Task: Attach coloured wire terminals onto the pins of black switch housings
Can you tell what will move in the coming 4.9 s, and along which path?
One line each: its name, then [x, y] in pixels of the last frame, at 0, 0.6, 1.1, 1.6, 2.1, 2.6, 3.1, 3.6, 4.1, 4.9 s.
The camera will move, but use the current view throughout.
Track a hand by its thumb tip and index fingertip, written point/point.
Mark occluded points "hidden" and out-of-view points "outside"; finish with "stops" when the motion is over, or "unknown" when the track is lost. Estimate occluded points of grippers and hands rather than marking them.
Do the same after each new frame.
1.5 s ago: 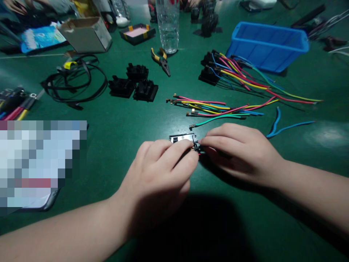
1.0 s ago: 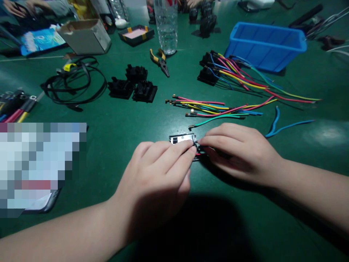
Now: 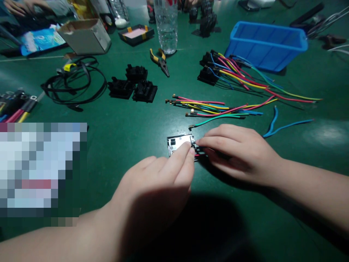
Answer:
black switch housing: [181, 145] [181, 145] [181, 145] [181, 145] [181, 145] [184, 144] [193, 141] [193, 142] [192, 144] [192, 151]
blue wire with terminal: [269, 134] [268, 134] [268, 134] [268, 134] [268, 134] [271, 134] [279, 133] [280, 133] [279, 133] [274, 131]
left hand: [182, 173]/[192, 151] [181, 175]/[192, 153] [187, 176]/[192, 153] [188, 176]/[192, 153] [187, 175]/[192, 152] [185, 172]/[196, 150] [185, 170]/[196, 146] [182, 164]/[189, 141] [186, 167]/[192, 147] [185, 166]/[196, 148]
right hand: [208, 155]/[196, 148] [208, 155]/[197, 147] [209, 154]/[196, 148] [209, 154]/[196, 148] [209, 154]/[197, 147] [209, 151]/[199, 144] [214, 142]/[209, 138] [214, 145]/[208, 141] [214, 147]/[205, 144] [211, 150]/[208, 151]

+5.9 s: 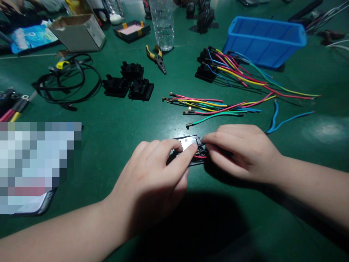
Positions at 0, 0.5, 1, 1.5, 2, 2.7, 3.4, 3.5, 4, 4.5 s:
left hand: [182, 166]/[194, 147] [178, 171]/[194, 149] [182, 177]/[196, 157] [178, 171]/[195, 157] [179, 170]/[196, 157] [178, 171]/[196, 157] [186, 163]/[178, 142] [185, 162]/[177, 146] stops
right hand: [210, 149]/[206, 152] [209, 151]/[204, 152] [209, 151]/[205, 153] [210, 151]/[201, 150] [209, 152]/[202, 149] [217, 149]/[213, 158] [217, 147]/[213, 154] [217, 147]/[213, 154] [217, 148]/[212, 156] [210, 134]/[204, 122]

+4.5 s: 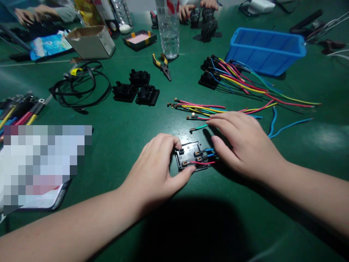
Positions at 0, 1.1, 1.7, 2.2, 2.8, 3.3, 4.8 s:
yellow wire with terminal: hidden [204, 117] [204, 118] [205, 118] [201, 122] [195, 137] [203, 142]
bunch of loose coloured wires: [218, 111] [219, 112] [220, 111] [221, 111] [220, 113] [219, 118] [216, 105]
left hand: [188, 165]/[181, 151] [189, 167]/[182, 151] [189, 166]/[183, 152] [189, 166]/[183, 152] [187, 164]/[183, 149] [186, 164]/[186, 122] [182, 157]/[183, 139]
right hand: [213, 139]/[207, 128] [211, 138]/[206, 126] [211, 139]/[205, 129] [211, 137]/[207, 124] [211, 147]/[200, 128] [210, 156]/[194, 144] [206, 143]/[208, 135]

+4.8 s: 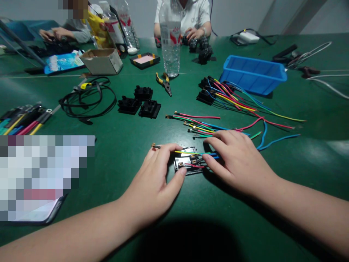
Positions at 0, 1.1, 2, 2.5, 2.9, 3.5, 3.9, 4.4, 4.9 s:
yellow wire with terminal: [201, 154] [205, 148] [209, 146] [210, 147] [211, 149] [207, 151] [208, 156] [206, 157] [204, 159]
left hand: [182, 168]/[182, 151] [182, 171]/[183, 144] [173, 154]/[175, 145] [173, 152]/[177, 151] [174, 154]/[178, 152] [173, 157]/[176, 159] [173, 158]/[175, 162] [173, 156]/[176, 159] [173, 162]/[177, 169]
right hand: [204, 155]/[206, 147] [210, 158]/[201, 152] [217, 153]/[206, 147] [215, 155]/[205, 149] [214, 156]/[205, 150] [212, 156]/[207, 154] [212, 164]/[207, 157] [211, 165]/[206, 158] [217, 164]/[205, 156]

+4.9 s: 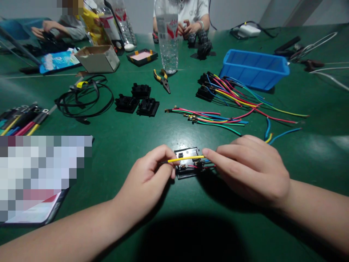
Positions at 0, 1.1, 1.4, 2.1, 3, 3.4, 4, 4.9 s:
yellow wire with terminal: [203, 157] [210, 151] [209, 155] [196, 162] [198, 155] [199, 154] [196, 157] [194, 159]
left hand: [172, 161]/[176, 168] [167, 150]/[168, 149] [174, 159]/[176, 157] [178, 162]/[180, 155] [181, 170]/[186, 156] [181, 173]/[186, 157] [181, 174]/[184, 157] [182, 174]/[185, 159]
right hand: [217, 162]/[205, 155] [215, 159]/[208, 153] [211, 162]/[207, 157] [212, 168]/[199, 165] [214, 165]/[200, 158] [213, 164]/[200, 158] [211, 166]/[198, 160] [210, 167]/[196, 163]

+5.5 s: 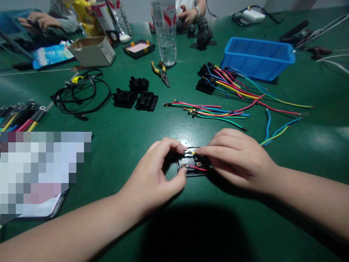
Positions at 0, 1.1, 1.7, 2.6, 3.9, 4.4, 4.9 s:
right hand: [211, 160]/[196, 155] [210, 159]/[194, 155] [211, 159]/[194, 155] [210, 162]/[194, 157] [209, 161]/[193, 156] [208, 163]/[194, 157] [202, 168]/[191, 152]

